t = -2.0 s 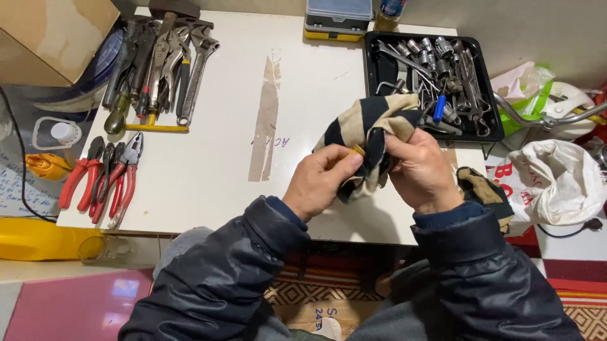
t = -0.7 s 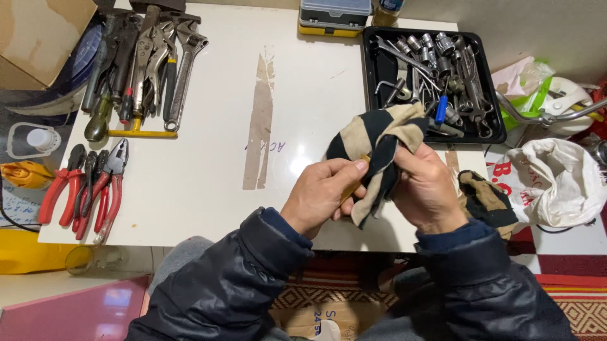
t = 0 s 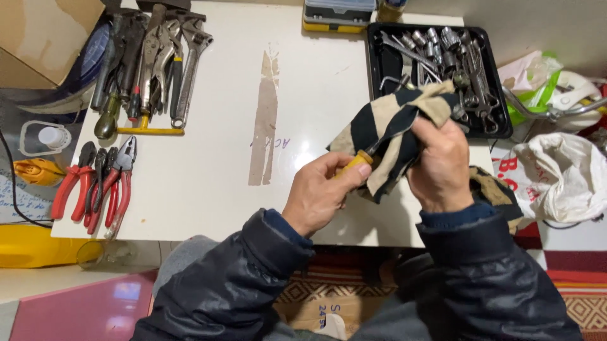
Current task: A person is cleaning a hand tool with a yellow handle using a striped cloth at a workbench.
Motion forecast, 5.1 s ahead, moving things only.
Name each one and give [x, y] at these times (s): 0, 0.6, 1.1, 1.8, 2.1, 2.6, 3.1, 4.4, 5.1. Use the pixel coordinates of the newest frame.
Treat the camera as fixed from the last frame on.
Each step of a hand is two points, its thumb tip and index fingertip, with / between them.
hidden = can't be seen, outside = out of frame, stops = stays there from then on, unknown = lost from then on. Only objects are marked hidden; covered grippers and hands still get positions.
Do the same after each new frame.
yellow-handled screwdriver: [362, 158] [360, 156] [361, 158] [368, 150] [376, 157] [376, 158] [377, 158] [382, 174] [379, 177]
black and beige striped cloth: [394, 128] [409, 122] [404, 129] [418, 127] [409, 127] [407, 129] [405, 131] [400, 129] [398, 132]
left hand: [368, 167]/[361, 165] [363, 162]/[355, 163] [366, 168]/[356, 159] [357, 148]/[368, 155] [360, 151]/[383, 167] [359, 152]/[377, 165] [366, 157]/[382, 169] [390, 187]/[385, 181] [390, 194]/[377, 182]
right hand: [406, 108]/[408, 102] [429, 99]/[418, 89] [401, 105]/[400, 107] [438, 102]/[430, 90] [425, 109]/[417, 102] [420, 123]/[416, 109] [415, 128]/[412, 113] [404, 130]/[405, 126] [402, 133]/[401, 124]

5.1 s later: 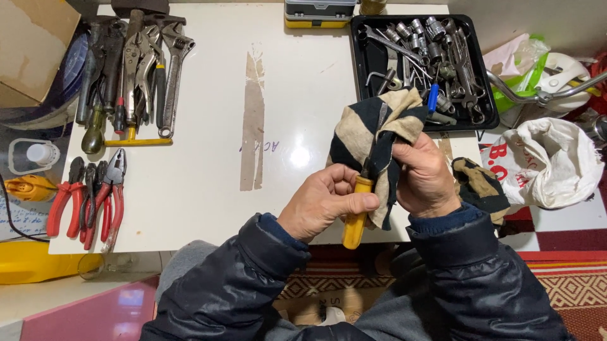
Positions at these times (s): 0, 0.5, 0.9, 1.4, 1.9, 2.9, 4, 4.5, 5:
yellow-handled screwdriver: [363, 183] [361, 184] [359, 181] [359, 180] [365, 186] [364, 180] [352, 169] [360, 180] [366, 188]
black and beige striped cloth: [377, 140] [376, 141] [374, 141] [376, 140] [387, 129] [384, 135] stops
left hand: [373, 200]/[362, 186] [374, 204]/[357, 188] [374, 201]/[359, 186] [377, 199]/[363, 185] [378, 204]/[363, 194] [374, 192]/[368, 181] [357, 180]/[361, 180] [365, 187]/[363, 194] [368, 188]/[374, 184]
right hand: [381, 141]/[380, 133] [383, 144]/[380, 136] [382, 142]/[381, 137] [378, 140]/[378, 135] [390, 108]/[394, 109] [400, 142]/[400, 131] [385, 160]/[384, 145] [384, 166]/[382, 152] [381, 150]/[383, 140]

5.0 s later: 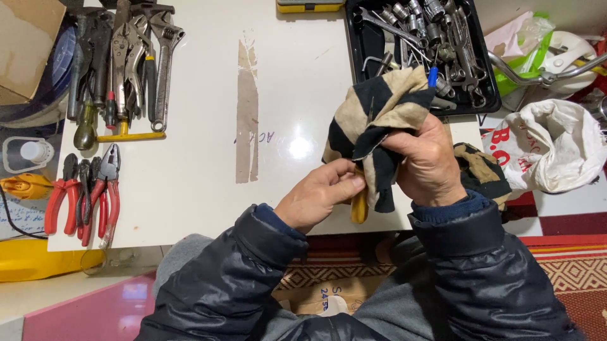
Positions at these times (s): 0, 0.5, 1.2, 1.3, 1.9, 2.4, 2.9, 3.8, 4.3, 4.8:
yellow-handled screwdriver: [360, 176] [358, 162] [351, 154] [357, 156] [359, 157] [358, 156] [343, 148] [351, 151] [352, 148] [347, 148]
black and beige striped cloth: [377, 123] [382, 118] [381, 118] [394, 111] [404, 108] [397, 108] [375, 120] [395, 104] [376, 116] [381, 118]
left hand: [363, 177]/[370, 172] [352, 162]/[370, 162] [340, 147]/[356, 157] [342, 153]/[360, 163] [348, 153]/[362, 164] [351, 155]/[361, 161] [351, 154]/[345, 143] [363, 164]/[347, 140] [341, 141]/[361, 160] [355, 157]/[347, 147]
right hand: [374, 136]/[376, 126] [370, 123]/[381, 112] [369, 119]/[382, 109] [383, 103]/[399, 93] [402, 95]/[421, 89] [392, 97]/[413, 88] [360, 114]/[375, 106] [396, 93]/[409, 88] [367, 108]/[380, 104] [376, 113]/[385, 107]

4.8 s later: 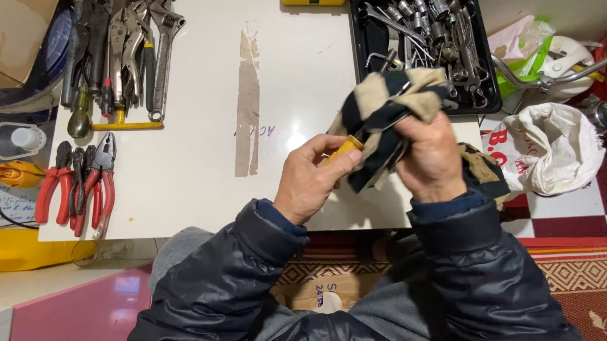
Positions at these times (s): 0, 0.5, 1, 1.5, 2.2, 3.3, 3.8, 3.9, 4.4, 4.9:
yellow-handled screwdriver: [352, 144] [346, 141] [351, 137] [368, 133] [360, 139] [347, 142] [349, 129] [340, 118] [340, 143] [325, 127]
black and beige striped cloth: [389, 114] [375, 119] [370, 121] [383, 112] [380, 118] [368, 118] [369, 132] [364, 136] [370, 131] [355, 142]
left hand: [361, 153]/[351, 143] [354, 152]/[345, 136] [350, 144]/[355, 151] [351, 143]/[356, 152] [358, 151]/[355, 148] [362, 152]/[350, 142] [337, 119]/[333, 123] [340, 121]/[335, 116] [337, 122]/[333, 117] [339, 128]/[330, 132]
right hand: [384, 109]/[394, 103] [357, 120]/[367, 120] [372, 120]/[370, 119] [389, 107]/[389, 98] [381, 109]/[380, 110] [356, 125]/[356, 124] [346, 135]/[349, 135] [345, 138]/[347, 138] [345, 155]/[339, 159] [335, 164]/[330, 159]

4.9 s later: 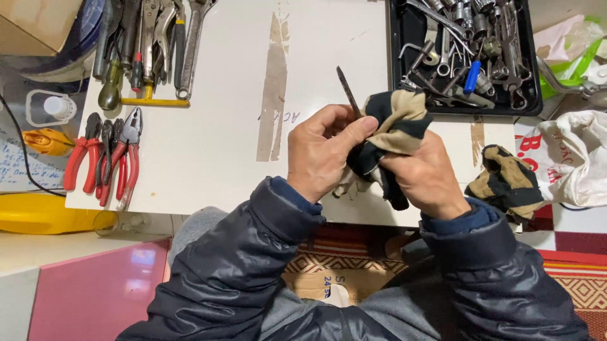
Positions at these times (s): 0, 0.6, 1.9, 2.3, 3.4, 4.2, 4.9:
yellow-handled screwdriver: [359, 115] [356, 115] [372, 142] [374, 138] [373, 148] [368, 149] [369, 137]
black and beige striped cloth: [389, 133] [391, 132] [398, 135] [408, 132] [396, 144] [391, 148] [402, 139]
left hand: [374, 117]/[363, 120] [373, 117]/[357, 121] [378, 125]/[372, 121] [376, 117]/[375, 109] [381, 133]/[377, 120] [377, 129]/[373, 119] [367, 115]/[368, 104]
right hand: [366, 155]/[361, 148] [363, 150]/[362, 146] [382, 162]/[373, 146] [383, 146]/[379, 136] [387, 160]/[380, 150] [376, 158]/[371, 156] [389, 159]/[379, 163]

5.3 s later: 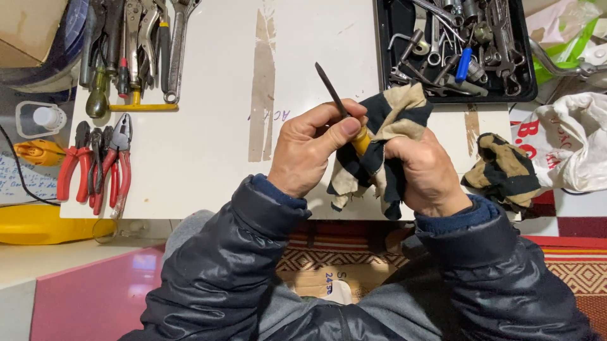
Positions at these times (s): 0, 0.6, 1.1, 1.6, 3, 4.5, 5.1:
yellow-handled screwdriver: [359, 137] [361, 137] [359, 144] [365, 144] [354, 135] [334, 117] [340, 112]
black and beige striped cloth: [387, 137] [389, 141] [386, 133] [401, 130] [388, 139] [366, 151] [347, 159]
left hand: [359, 117]/[360, 106] [361, 119]/[369, 107] [367, 129]/[359, 115] [367, 130]/[367, 112] [352, 119]/[355, 104] [327, 101]/[329, 94] [340, 104]/[339, 98]
right hand: [382, 153]/[377, 141] [373, 149]/[366, 135] [368, 158]/[361, 140] [382, 149]/[370, 118] [369, 147]/[368, 133] [389, 188]/[352, 145] [351, 149]/[350, 121]

